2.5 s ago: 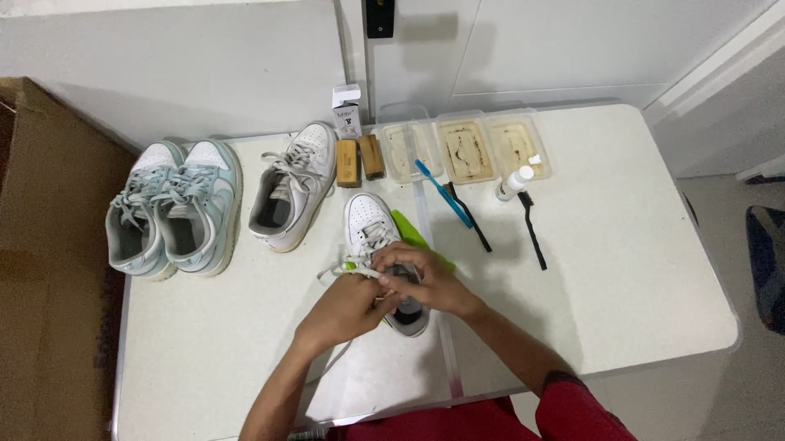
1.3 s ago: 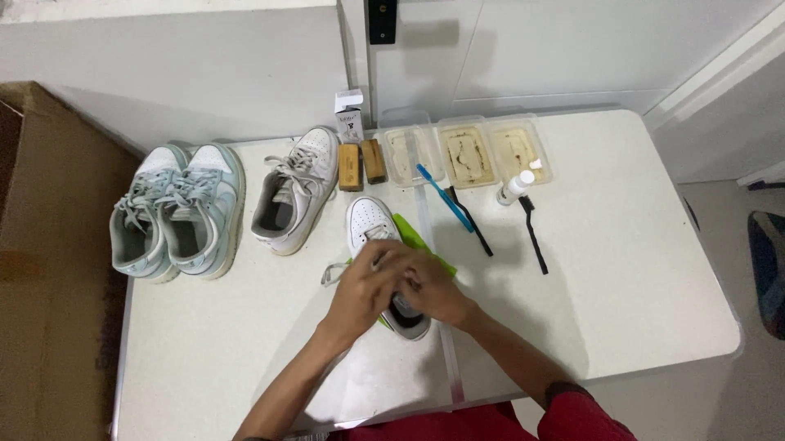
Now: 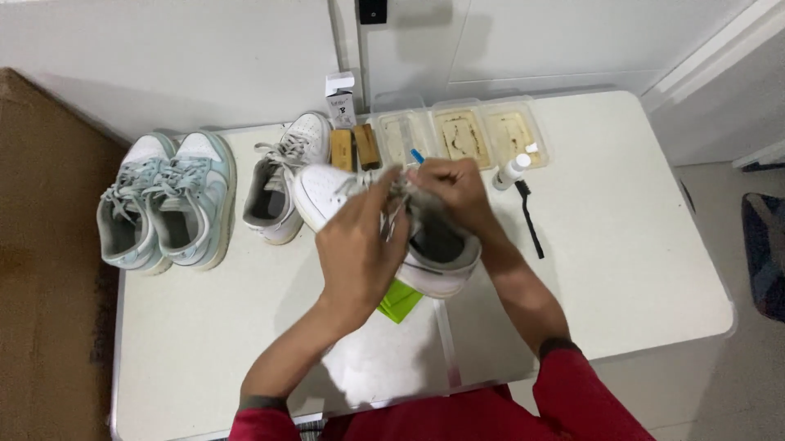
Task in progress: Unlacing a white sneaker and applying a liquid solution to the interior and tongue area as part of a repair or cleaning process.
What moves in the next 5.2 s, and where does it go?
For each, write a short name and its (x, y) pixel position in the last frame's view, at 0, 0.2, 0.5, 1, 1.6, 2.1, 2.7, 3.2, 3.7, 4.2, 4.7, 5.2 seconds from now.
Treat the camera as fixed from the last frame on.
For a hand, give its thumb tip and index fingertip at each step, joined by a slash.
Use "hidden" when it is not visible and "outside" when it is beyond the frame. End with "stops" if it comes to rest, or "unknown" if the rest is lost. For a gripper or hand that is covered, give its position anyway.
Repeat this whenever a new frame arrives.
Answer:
white sneaker: (390, 230) (390, 213) (390, 208) (382, 215) (377, 258) stops
off-white shoelace: (383, 194) (393, 177) (393, 174) (382, 184) (374, 238) (382, 236) (371, 239) (380, 241) (384, 239) (395, 252) (376, 235) (371, 240)
left hand: (400, 210)/(395, 170) (397, 191)/(393, 143) (398, 180)/(388, 133) (383, 197)/(367, 126) (384, 253)/(381, 224) (361, 262)/(350, 211) (383, 259)/(352, 236) (360, 265)/(345, 226) (387, 262)/(379, 235) (390, 269)/(400, 266) (391, 246)/(389, 239) (373, 284)/(352, 275)
right hand: (406, 176)/(412, 197) (414, 151)/(437, 177) (420, 151)/(419, 172) (405, 182)/(399, 179) (388, 228)/(386, 239) (511, 182)/(480, 184) (395, 242)/(379, 222) (433, 219)/(428, 229) (424, 214)/(421, 211) (510, 152)/(505, 134) (400, 249)/(389, 234) (390, 243)/(387, 236)

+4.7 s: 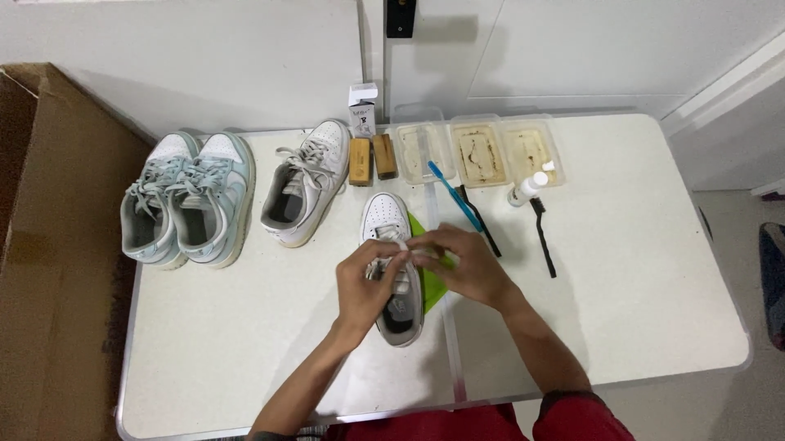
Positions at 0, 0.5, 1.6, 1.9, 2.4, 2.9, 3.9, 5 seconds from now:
left hand: (407, 257)/(405, 250) (385, 293)/(366, 283) (369, 261)/(367, 259) (366, 271)/(381, 266) (408, 260)/(413, 225) (395, 245)/(387, 257) (322, 267)/(314, 273) (322, 270)/(325, 266)
right hand: (416, 260)/(406, 245) (405, 253)/(403, 246) (404, 236)/(401, 233) (404, 264)/(401, 267) (382, 262)/(383, 246) (418, 234)/(403, 209) (483, 209)/(464, 231) (441, 240)/(438, 253)

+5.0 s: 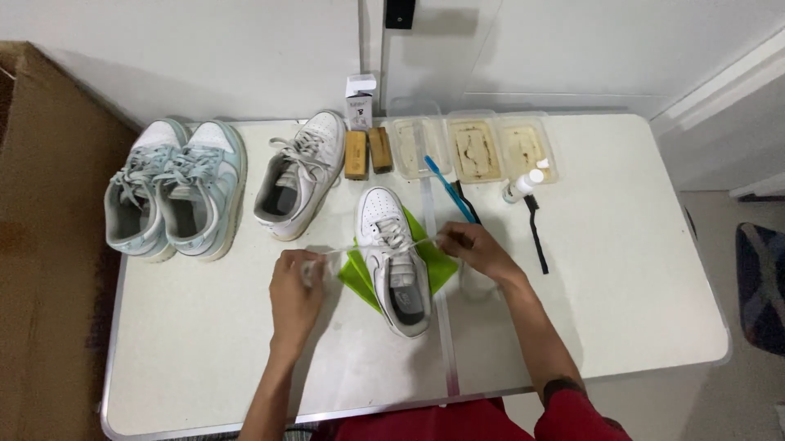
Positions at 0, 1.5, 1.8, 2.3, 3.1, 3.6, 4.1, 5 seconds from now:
left hand: (317, 264)/(320, 259) (388, 256)/(392, 235) (405, 256)/(384, 243) (392, 250)/(383, 253) (399, 259)/(407, 258) (396, 249)/(395, 247) (397, 248)/(393, 246) (356, 232)/(362, 235)
right hand: (438, 234)/(434, 247) (408, 227)/(399, 222) (398, 235)/(408, 228) (391, 260)/(389, 245) (404, 221)/(396, 231) (399, 242)/(389, 245) (388, 267)/(393, 258) (431, 214)/(432, 202)

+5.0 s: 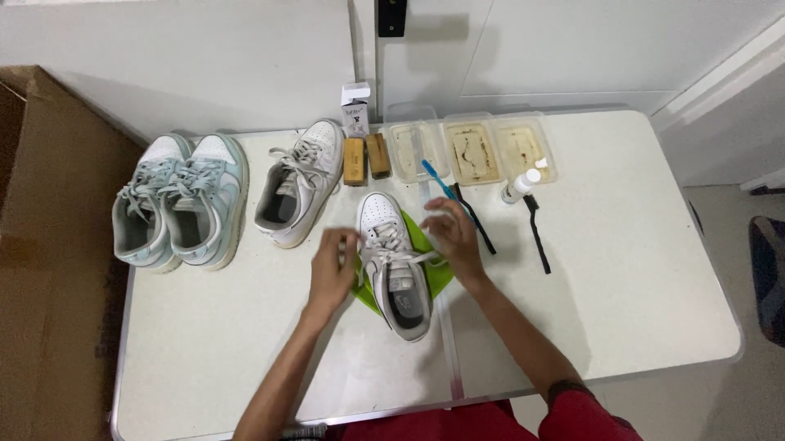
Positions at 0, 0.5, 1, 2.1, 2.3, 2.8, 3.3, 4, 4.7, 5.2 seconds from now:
white sneaker: (392, 265) (392, 265) (392, 265) (392, 265) (392, 265) (392, 265) (392, 265) (386, 268) (377, 168) (378, 155)
off-white shoelace: (391, 252) (391, 252) (391, 252) (391, 252) (391, 252) (391, 252) (391, 252) (381, 258) (348, 164) (347, 152)
white spray bottle: hidden hidden hidden (345, 86) (348, 87) (346, 99) (384, 163) (511, 180) (498, 204) (485, 240)
small white and dark carton: (356, 114) (358, 112) (354, 102) (362, 100) (362, 102) (364, 97) (361, 114) stops
small clear bottle cap: hidden hidden hidden hidden hidden hidden hidden (345, 265) (314, 182) (314, 170)
left hand: (354, 236)/(361, 239) (342, 138)/(354, 103) (344, 108)/(342, 91) (351, 78)/(347, 75) (332, 72)/(332, 65) (313, 62)/(320, 36) (338, 109)/(349, 99) (376, 287)/(351, 264) (342, 176)/(337, 172) (336, 162)/(334, 166)
right hand: (428, 216)/(428, 204) (367, 117)/(353, 101) (361, 113)/(348, 96) (380, 108)/(370, 95) (379, 106)/(368, 97) (363, 105)/(371, 92) (369, 188)/(372, 134) (566, 134)/(501, 184) (521, 191)/(474, 210) (455, 227)/(454, 251)

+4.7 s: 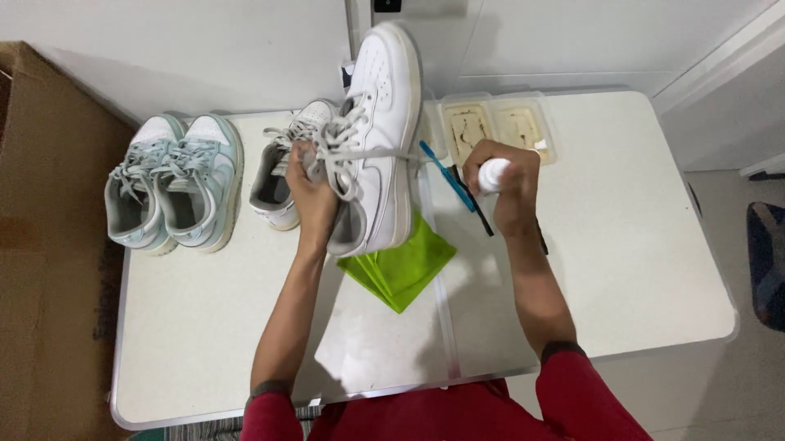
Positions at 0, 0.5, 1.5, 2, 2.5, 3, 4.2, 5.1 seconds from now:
white sneaker: (372, 145) (373, 132) (362, 123) (377, 129) (386, 164) (347, 157) (344, 121) (339, 107)
off-white shoelace: (342, 141) (342, 129) (328, 123) (378, 142) (410, 152) (381, 152) (377, 102) (356, 63)
white spray bottle: (493, 176) (480, 213) (499, 191) (442, 192) (468, 182) (488, 180) (500, 204) (460, 223)
small clear bottle cap: (308, 158) (308, 146) (295, 143) (322, 163) (298, 160) hidden hidden hidden
left hand: (336, 152)/(331, 147) (330, 139)/(328, 143) (323, 140)/(316, 142) (354, 156)/(335, 170) (315, 158)/(306, 157) (301, 120)/(320, 118) (272, 92)/(312, 64) (253, 86)/(295, 43)
right hand: (516, 161)/(470, 185) (450, 200)/(449, 226) (520, 159)/(479, 201) (404, 223)/(418, 175) (438, 190)/(456, 178) (501, 169)/(469, 154) (505, 179)/(484, 216) (461, 203)/(450, 239)

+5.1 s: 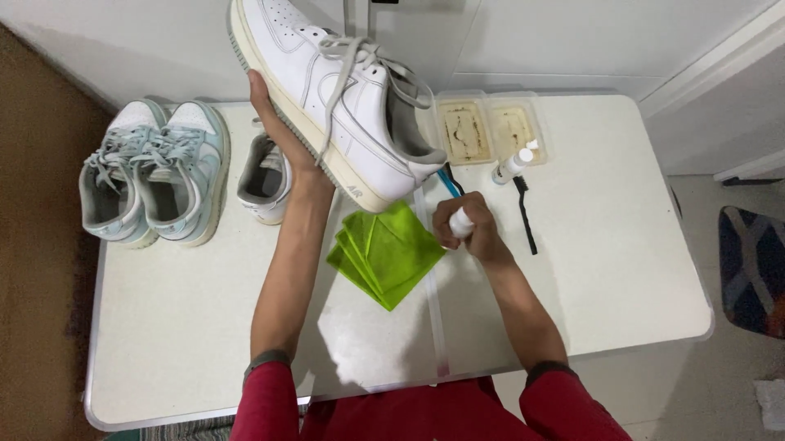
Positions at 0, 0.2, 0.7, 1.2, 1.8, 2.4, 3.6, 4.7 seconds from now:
white sneaker: (340, 100) (345, 108) (352, 114) (360, 123) (379, 138) (365, 137) (388, 146) (382, 201)
off-white shoelace: (358, 55) (362, 62) (370, 72) (389, 91) (410, 130) (366, 124) (419, 145) (394, 191)
white spray bottle: (461, 223) (469, 206) (493, 183) (492, 182) (502, 177) (487, 209) (478, 226) (436, 262)
left hand: (252, 74)/(296, 31) (257, 73)/(304, 34) (268, 76)/(312, 38) (287, 79)/(318, 53) (319, 86)/(351, 86) (318, 98)/(390, 83) (339, 97)/(359, 98) (338, 180)/(316, 189)
right hand: (463, 203)/(449, 239) (485, 176)/(458, 224) (493, 144)/(479, 194) (504, 140)/(476, 196) (521, 131)/(488, 190) (495, 182)/(474, 227) (457, 218)/(461, 247) (449, 265)/(438, 256)

